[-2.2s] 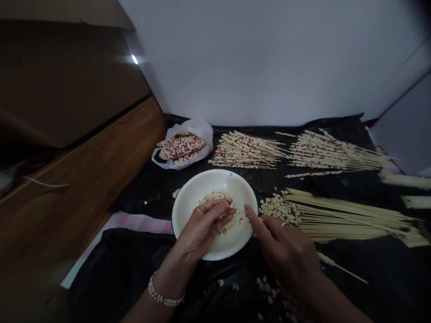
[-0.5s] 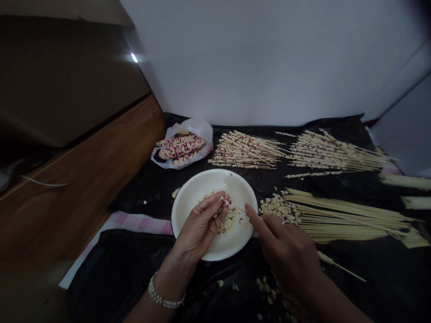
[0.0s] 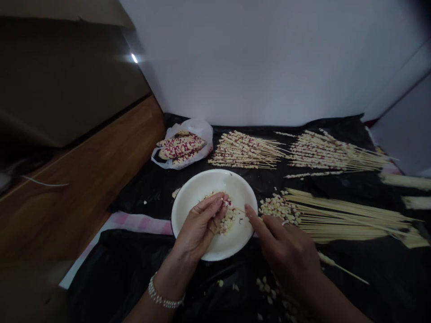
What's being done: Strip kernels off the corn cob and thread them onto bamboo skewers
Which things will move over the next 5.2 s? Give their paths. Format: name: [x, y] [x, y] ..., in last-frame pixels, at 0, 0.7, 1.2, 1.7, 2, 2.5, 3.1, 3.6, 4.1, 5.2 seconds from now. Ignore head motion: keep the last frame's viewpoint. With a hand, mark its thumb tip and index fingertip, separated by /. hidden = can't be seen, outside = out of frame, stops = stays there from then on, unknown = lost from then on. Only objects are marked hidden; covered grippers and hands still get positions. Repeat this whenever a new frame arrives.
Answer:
handful of corn kernels: [222, 205] [226, 209] [233, 214] [222, 209] [222, 207] stops
left hand: [223, 200]/[222, 195] [227, 203]/[227, 198] [236, 210]/[239, 209] [224, 218]/[229, 193] [225, 206]/[227, 193] [215, 197]/[223, 193] [222, 200]/[225, 192] [223, 201]/[224, 193] [224, 203]/[223, 196] [227, 208]/[225, 192]

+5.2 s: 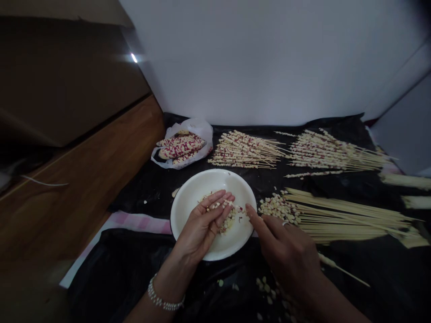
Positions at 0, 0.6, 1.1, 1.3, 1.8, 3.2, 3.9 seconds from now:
handful of corn kernels: [219, 205] [222, 206] [223, 206] [223, 207] [220, 209] [227, 210] [218, 206]
left hand: [227, 208]/[224, 192] [222, 202]/[224, 192] [222, 200]/[222, 197] [223, 201]/[222, 198] [222, 200]/[220, 195] [226, 202]/[228, 196] [223, 199]/[222, 192]

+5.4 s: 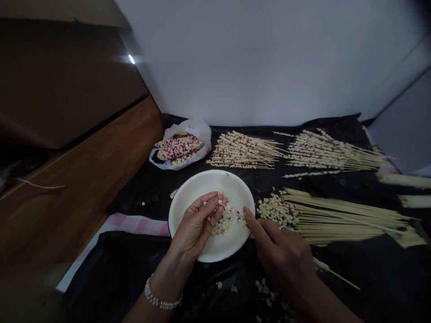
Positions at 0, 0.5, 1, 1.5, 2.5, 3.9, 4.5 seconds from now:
left hand: [218, 200]/[215, 194] [219, 202]/[213, 194] [220, 204]/[215, 196] [219, 203]/[214, 194] [213, 195]/[220, 186] [222, 200]/[225, 198] [219, 203]/[221, 195]
right hand: [267, 231]/[246, 211] [266, 231]/[246, 212] [264, 232]/[247, 212] [267, 231]/[246, 209] [272, 225]/[252, 203] [266, 224]/[249, 208] [263, 229]/[246, 212]

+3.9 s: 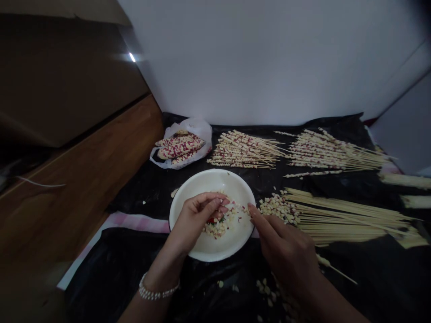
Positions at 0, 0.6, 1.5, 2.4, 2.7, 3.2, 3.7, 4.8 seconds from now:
left hand: [223, 200]/[226, 198] [220, 203]/[222, 194] [222, 203]/[224, 197] [226, 201]/[234, 197] [212, 201]/[217, 196] [223, 228]/[227, 232] [223, 203]/[224, 196] [222, 199]/[220, 197]

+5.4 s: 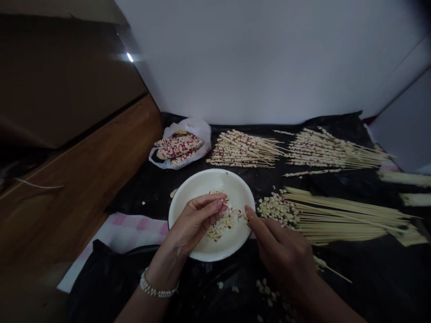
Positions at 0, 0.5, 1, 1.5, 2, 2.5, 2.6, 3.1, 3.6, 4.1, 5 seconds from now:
bamboo skewer with corn kernels: [319, 262] [318, 262] [324, 260] [322, 262] [322, 262] [321, 262] [321, 262] [321, 262] [321, 262] [318, 263] [284, 203]
left hand: [223, 203]/[225, 197] [226, 207]/[226, 201] [232, 217]/[236, 211] [225, 222]/[228, 227] [225, 205]/[228, 205] [223, 198]/[225, 194] [224, 199]/[225, 195] [224, 199]/[224, 196] [224, 198]/[225, 192] [227, 205]/[227, 202] [203, 185]/[202, 180]
right hand: [263, 228]/[248, 210] [263, 230]/[248, 211] [268, 224]/[252, 206] [266, 225]/[248, 207] [265, 225]/[249, 208] [265, 226]/[248, 208] [266, 226]/[249, 208] [266, 226]/[249, 208] [266, 225]/[249, 209] [264, 229]/[248, 211] [326, 230]/[298, 209]

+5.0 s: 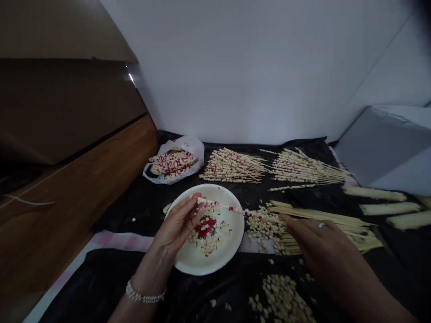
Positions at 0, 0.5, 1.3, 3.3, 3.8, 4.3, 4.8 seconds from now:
bamboo skewer with corn kernels: [269, 215] [253, 164] hidden hidden hidden hidden hidden
black smartphone: hidden hidden hidden hidden [401, 199] [267, 218] [266, 233]
left hand: [199, 200]/[198, 195] [214, 202]/[218, 196] [220, 208]/[217, 190] [214, 201]/[217, 196] [229, 197]/[243, 193] [246, 191]/[276, 193] [253, 193]/[286, 209]
right hand: [302, 237]/[280, 219] [280, 185]/[275, 185] [336, 194]/[339, 196] unknown

